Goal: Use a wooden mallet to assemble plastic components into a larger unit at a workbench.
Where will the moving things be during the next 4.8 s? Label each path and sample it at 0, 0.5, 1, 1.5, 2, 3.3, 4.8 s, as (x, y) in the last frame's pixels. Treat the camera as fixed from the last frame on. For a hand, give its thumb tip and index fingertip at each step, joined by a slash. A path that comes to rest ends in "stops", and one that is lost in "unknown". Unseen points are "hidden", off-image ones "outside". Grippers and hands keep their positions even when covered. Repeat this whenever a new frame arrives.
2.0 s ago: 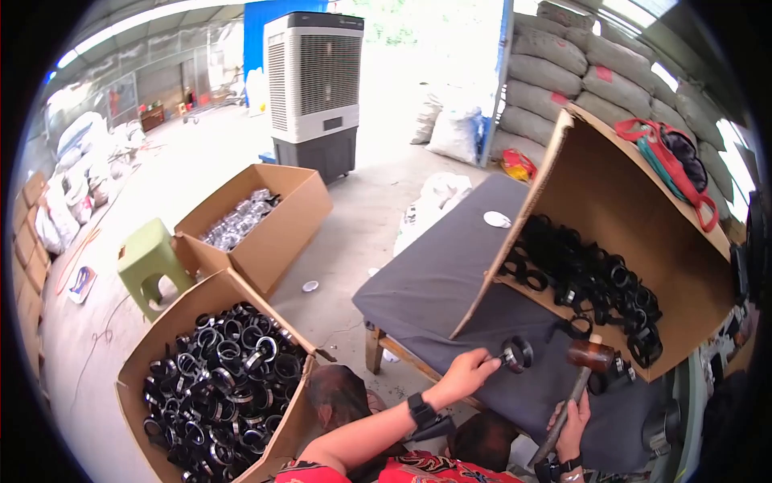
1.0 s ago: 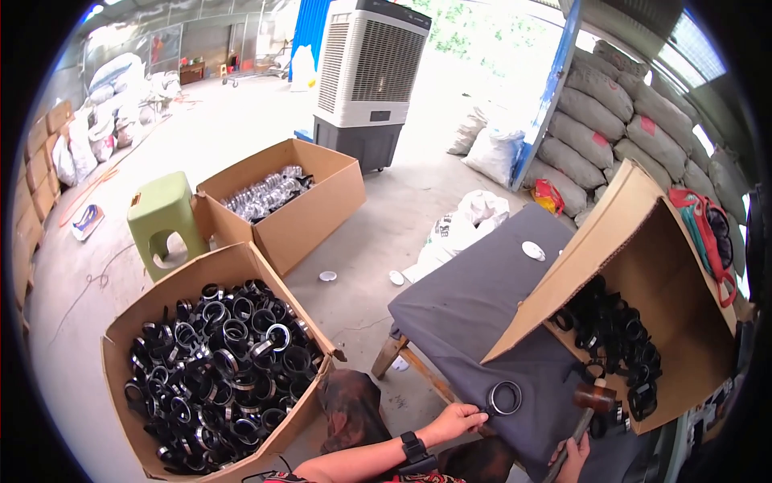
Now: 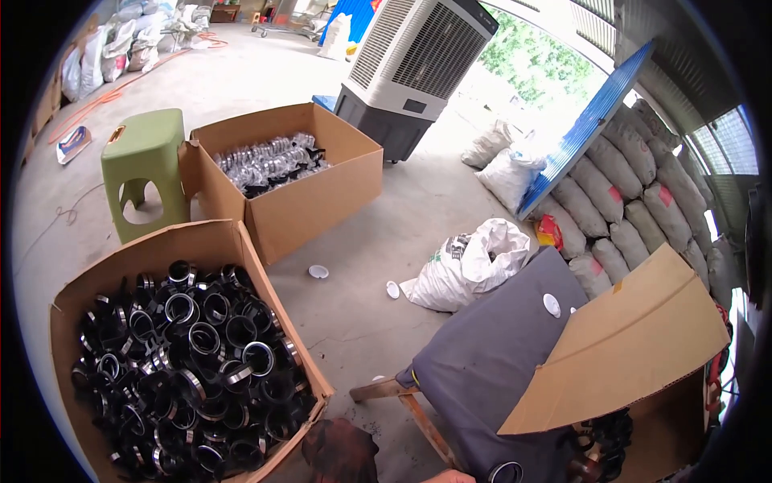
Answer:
wooden mallet: (585, 471) (583, 474) (563, 479) (562, 478) (556, 475) stops
black plastic ring with handle and metal band: (505, 473) (504, 474) (477, 461) (477, 449) (483, 445) (486, 443) (542, 440)
left hand: outside outside (454, 480)/outside (453, 467)/(444, 477) stops

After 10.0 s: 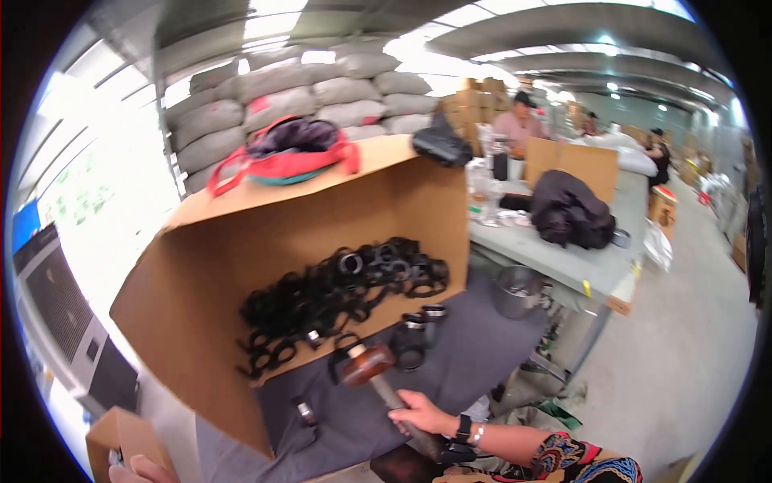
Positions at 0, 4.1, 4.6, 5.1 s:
wooden mallet: (379, 380) (375, 381) (362, 369) (382, 380)

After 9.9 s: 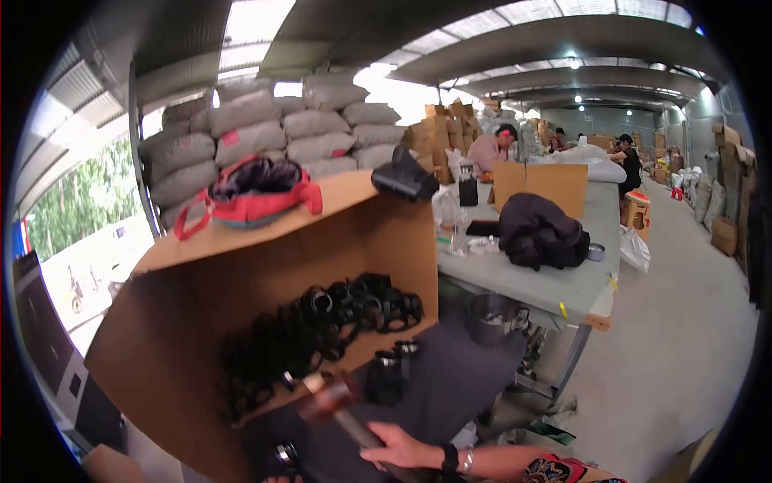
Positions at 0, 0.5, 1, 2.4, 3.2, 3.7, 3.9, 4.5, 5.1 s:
wooden mallet: (341, 414) (317, 440) (341, 435) (344, 431) (346, 429) (351, 429) (347, 434) (302, 470) (306, 461)
black plastic ring with handle and metal band: (286, 456) (286, 456) (286, 456) (286, 456) (286, 456) (272, 467) outside outside outside
left hand: (298, 477)/(290, 480) (300, 478)/(292, 480) (300, 479)/outside (309, 473)/(303, 478) (310, 473)/(304, 476) outside outside outside outside
right hand: (358, 452)/(362, 447) (351, 470)/(336, 450) (368, 465)/(363, 458) (375, 457)/(367, 449) (377, 452)/(366, 447) (376, 449)/(368, 444) (371, 451)/(358, 442) outside/(308, 465) (340, 475)/(314, 459)

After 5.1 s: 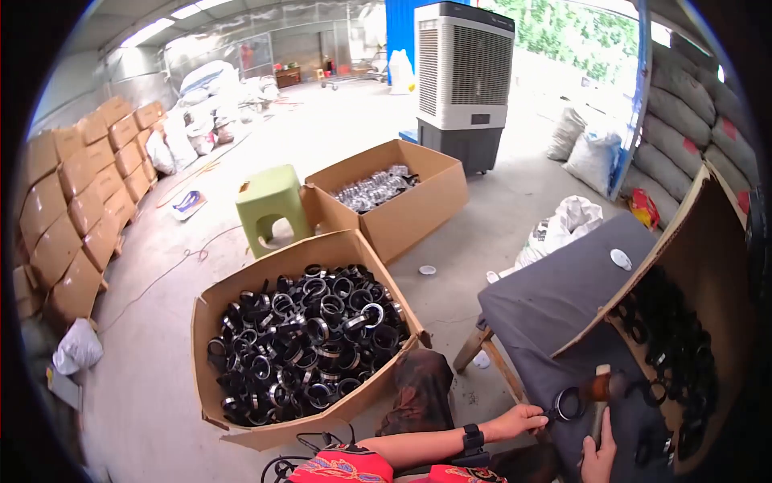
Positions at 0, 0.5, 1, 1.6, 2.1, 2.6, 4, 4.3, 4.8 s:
wooden mallet: (601, 401) (603, 401) (598, 405) (656, 387) (648, 410) (564, 440) (655, 408) (654, 416) (642, 453)
black plastic ring with handle and metal band: (569, 403) (571, 402) (564, 404) (564, 403) (564, 403) (565, 399) (554, 384) (383, 320) hidden
left hand: (548, 415)/(541, 426) (550, 416)/(539, 428) (538, 421)/(530, 432) (536, 419)/(529, 430) (534, 420)/(527, 430) (537, 419)/(530, 429) (523, 400)/(520, 410) (403, 335)/(414, 335) (591, 370)/(595, 367)
right hand: (587, 435)/(602, 408) (589, 434)/(605, 405) (585, 441)/(603, 413) (620, 434)/(649, 401) (610, 450)/(640, 420) (550, 475)/(572, 443) (631, 446)/(656, 419) (637, 443)/(656, 426) (617, 469)/(635, 457)

